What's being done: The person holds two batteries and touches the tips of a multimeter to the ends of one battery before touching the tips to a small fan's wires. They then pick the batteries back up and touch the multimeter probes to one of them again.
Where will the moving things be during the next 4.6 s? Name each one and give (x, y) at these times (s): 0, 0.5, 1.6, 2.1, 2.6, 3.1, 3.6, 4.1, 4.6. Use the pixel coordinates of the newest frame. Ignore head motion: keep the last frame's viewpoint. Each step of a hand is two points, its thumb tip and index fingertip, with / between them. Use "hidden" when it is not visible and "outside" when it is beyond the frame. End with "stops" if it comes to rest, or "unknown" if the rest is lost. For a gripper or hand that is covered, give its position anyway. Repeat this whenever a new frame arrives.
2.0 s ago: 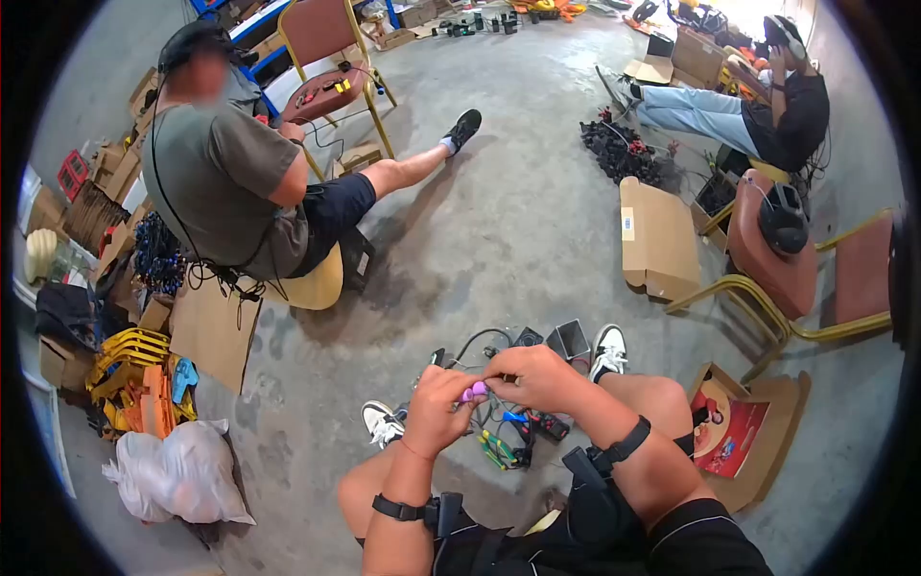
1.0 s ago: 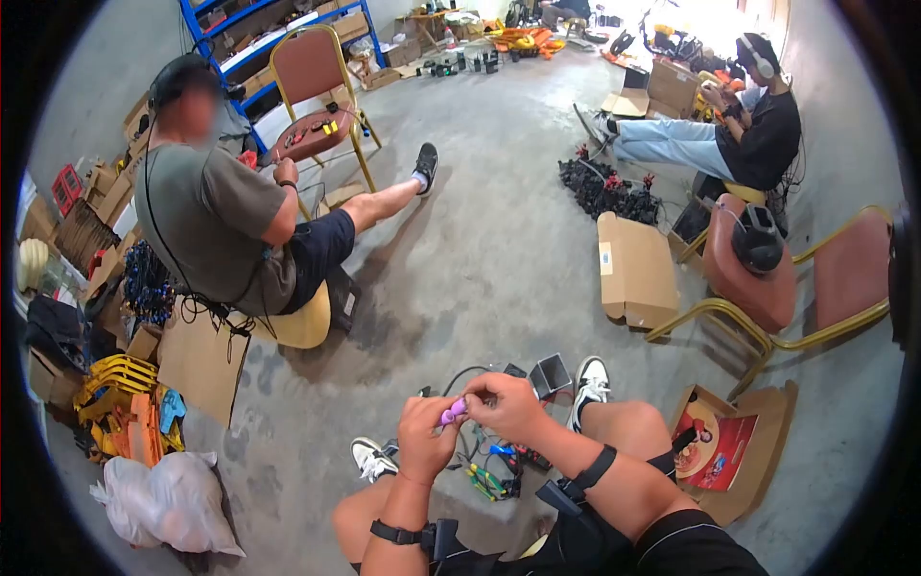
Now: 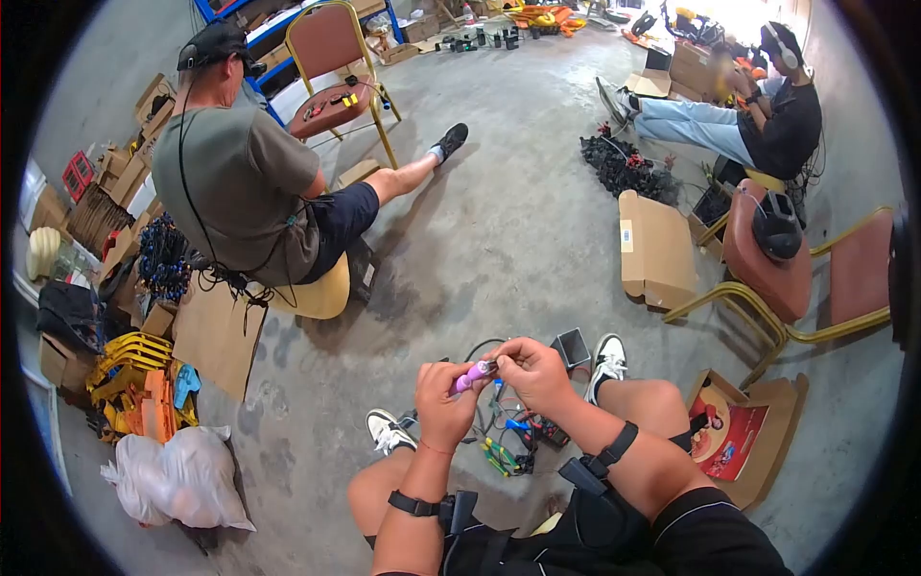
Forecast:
pair of pink cylindrical batteries: (471, 376) (464, 376) (467, 380) (458, 373) (455, 374) (454, 375) (452, 380) (448, 381) hidden
left hand: (484, 380)/(473, 370) (480, 377)/(466, 372) (473, 378)/(465, 368) (470, 372)/(457, 367) (471, 371)/(454, 364) (469, 373)/(457, 366) (467, 375)/(453, 369) (464, 377)/(449, 370) unknown

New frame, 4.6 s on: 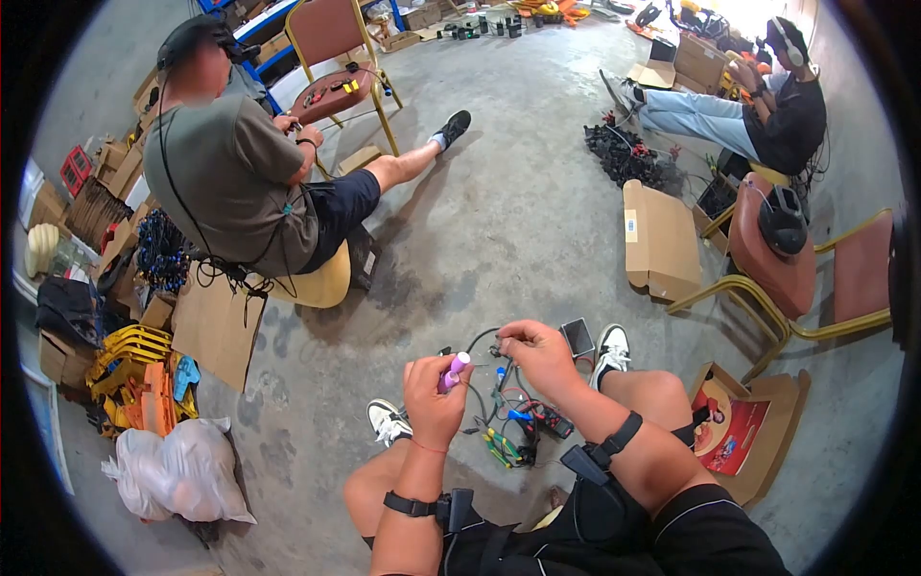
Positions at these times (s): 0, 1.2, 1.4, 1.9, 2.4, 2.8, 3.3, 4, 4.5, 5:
pair of pink cylindrical batteries: hidden (466, 369) (467, 368) (466, 369) (455, 363) (431, 369) (448, 368) (463, 374) stops
right hand: (508, 340)/(503, 333) (483, 372)/(482, 354) (485, 371)/(485, 349) (485, 370)/(476, 338) (485, 366)/(484, 334) (479, 386)/(481, 378) (470, 387)/(466, 379) (482, 396)/(485, 389) stops

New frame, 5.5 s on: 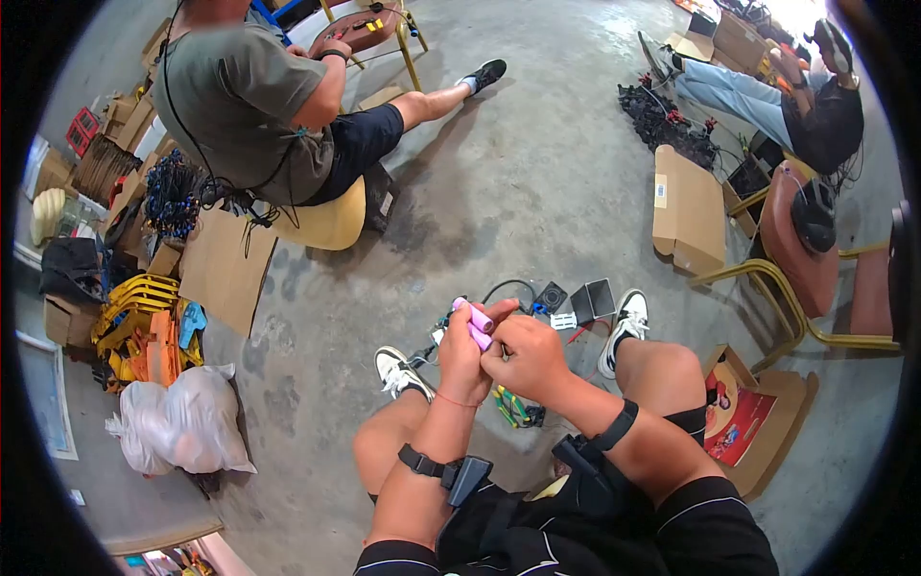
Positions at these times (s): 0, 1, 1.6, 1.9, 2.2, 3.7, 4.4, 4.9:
pair of pink cylindrical batteries: (475, 324) (456, 311) (457, 310) (464, 318) (468, 320) (452, 311) (467, 315) (460, 316)
left hand: (463, 303)/(485, 307) (439, 293)/(462, 291) (439, 296)/(460, 291) (447, 301)/(469, 296) (451, 302)/(474, 300) (434, 295)/(455, 291) (450, 300)/(473, 296) (439, 301)/(462, 294)
right hand: (495, 347)/(501, 343) (488, 334)/(480, 319) (490, 331)/(483, 320) (492, 347)/(492, 346) (495, 351)/(498, 345) (483, 334)/(479, 322) (493, 344)/(497, 339) (487, 337)/(487, 338)

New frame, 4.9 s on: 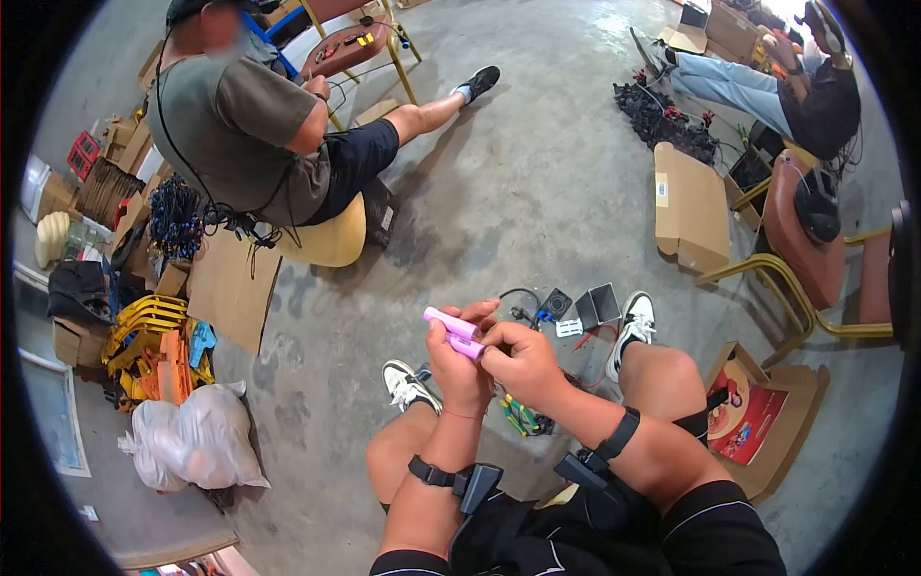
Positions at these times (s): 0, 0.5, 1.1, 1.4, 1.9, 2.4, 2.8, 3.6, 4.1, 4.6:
pair of pink cylindrical batteries: (456, 333) (450, 327) (440, 326) (446, 325) (453, 325) (454, 327) (442, 326) (441, 328) (434, 332) (434, 333)
left hand: (434, 319)/(457, 311) (431, 314)/(453, 306) (423, 313)/(441, 307) (426, 314)/(444, 306) (431, 312)/(454, 306) (434, 313)/(457, 307) (425, 312)/(444, 305) (424, 311)/(443, 308) (417, 316)/(438, 315) (418, 317)/(438, 315)
right hand: (483, 353)/(484, 353) (483, 350)/(481, 345) (482, 370)/(477, 359) (484, 353)/(481, 338) (489, 355)/(485, 350) (498, 346)/(490, 352) (512, 326)/(504, 336) (513, 298)/(516, 327) (537, 274)/(542, 301) (535, 265)/(552, 286)

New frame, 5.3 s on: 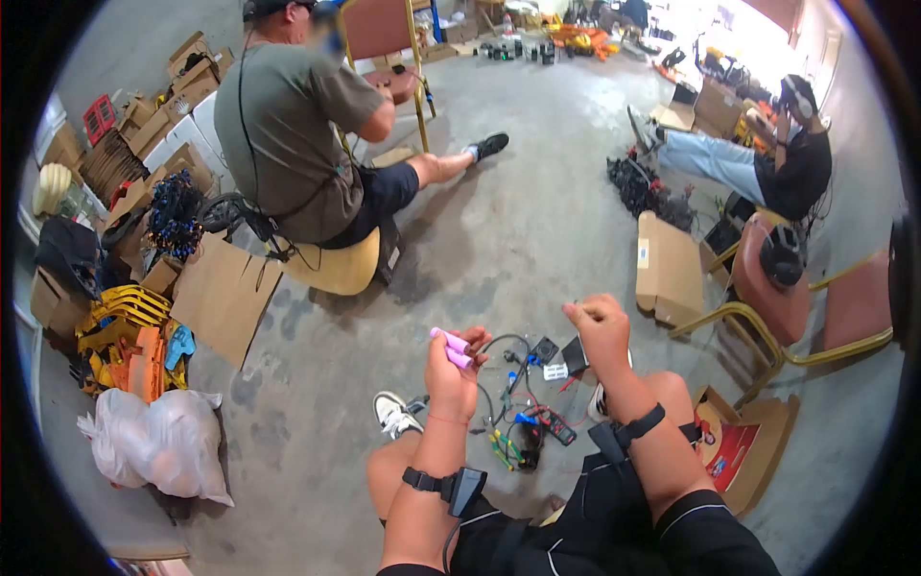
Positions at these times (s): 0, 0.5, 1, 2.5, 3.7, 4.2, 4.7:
pair of pink cylindrical batteries: (453, 348) (428, 355) (425, 353) (497, 433) (516, 430) (504, 437) (498, 435)
left hand: (439, 333)/(458, 333) (412, 340)/(435, 340) (408, 337)/(428, 338) (502, 471)/(485, 437) unknown
right hand: (568, 310)/(580, 317) (550, 250)/(567, 267) (586, 261)/(587, 237) (498, 448)/(488, 448) (510, 440)/(502, 439) (500, 447)/(494, 445) (494, 446)/(489, 444)

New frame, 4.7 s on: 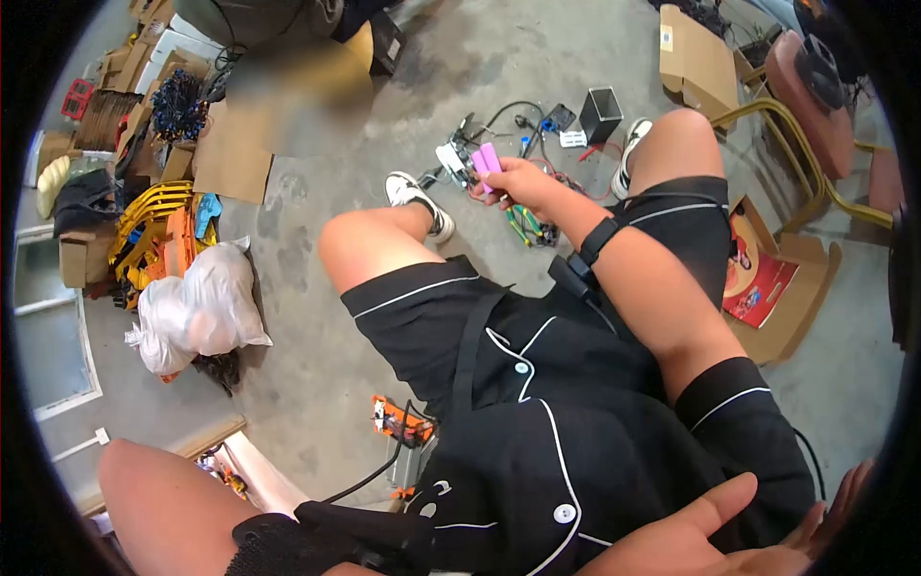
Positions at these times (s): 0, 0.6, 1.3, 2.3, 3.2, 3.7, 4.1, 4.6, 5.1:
pair of pink cylindrical batteries: (486, 164) (488, 164) (488, 172) (491, 182) (508, 185) (513, 190) (509, 192) (519, 99) (523, 90)
left hand: (774, 455)/(864, 428) (767, 413)/(834, 375) (779, 414)/(836, 375) (809, 377)/(837, 330) (809, 416)/(832, 359) (766, 416)/(788, 372) (746, 424)/(767, 390) (440, 225)/(456, 196) (485, 179)/(481, 155)
right hand: (481, 175)/(479, 178) (483, 174)/(481, 177) (485, 187)/(484, 189) (485, 192)/(485, 196) (502, 196)/(503, 197) (506, 201)/(510, 203) (513, 199)/(515, 200) (513, 115)/(504, 103) (525, 107)/(505, 96)

